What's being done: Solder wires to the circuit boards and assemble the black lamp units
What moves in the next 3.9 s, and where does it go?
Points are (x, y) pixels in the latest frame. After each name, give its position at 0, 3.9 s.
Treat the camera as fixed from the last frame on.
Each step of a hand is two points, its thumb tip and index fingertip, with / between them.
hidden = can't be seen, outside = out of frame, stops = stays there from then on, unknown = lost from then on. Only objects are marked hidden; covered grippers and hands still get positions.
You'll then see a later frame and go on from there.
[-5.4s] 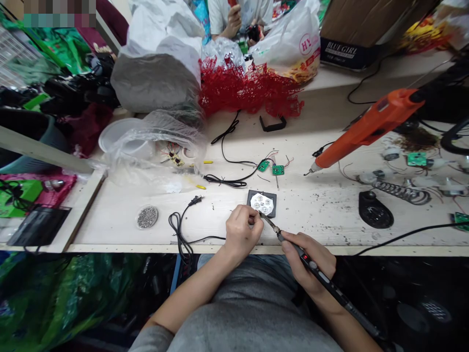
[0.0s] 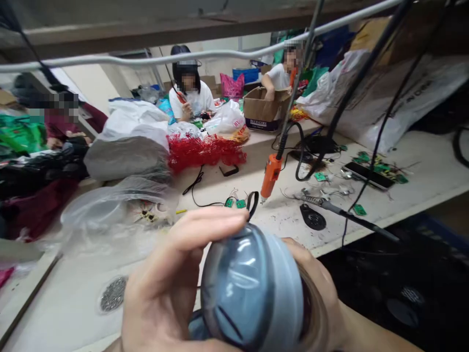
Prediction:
tea bottle with blue lid: (260, 291) (404, 180)
smartphone: (369, 176) (454, 266)
right hand: (262, 329)/(275, 245) (443, 281)/outside

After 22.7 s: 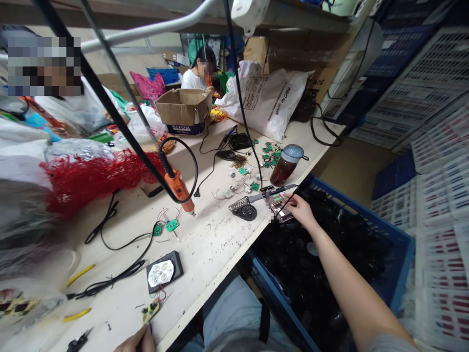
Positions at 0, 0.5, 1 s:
right hand: (283, 204)/(282, 196) (283, 204)/(283, 198) (267, 206)/(274, 193)

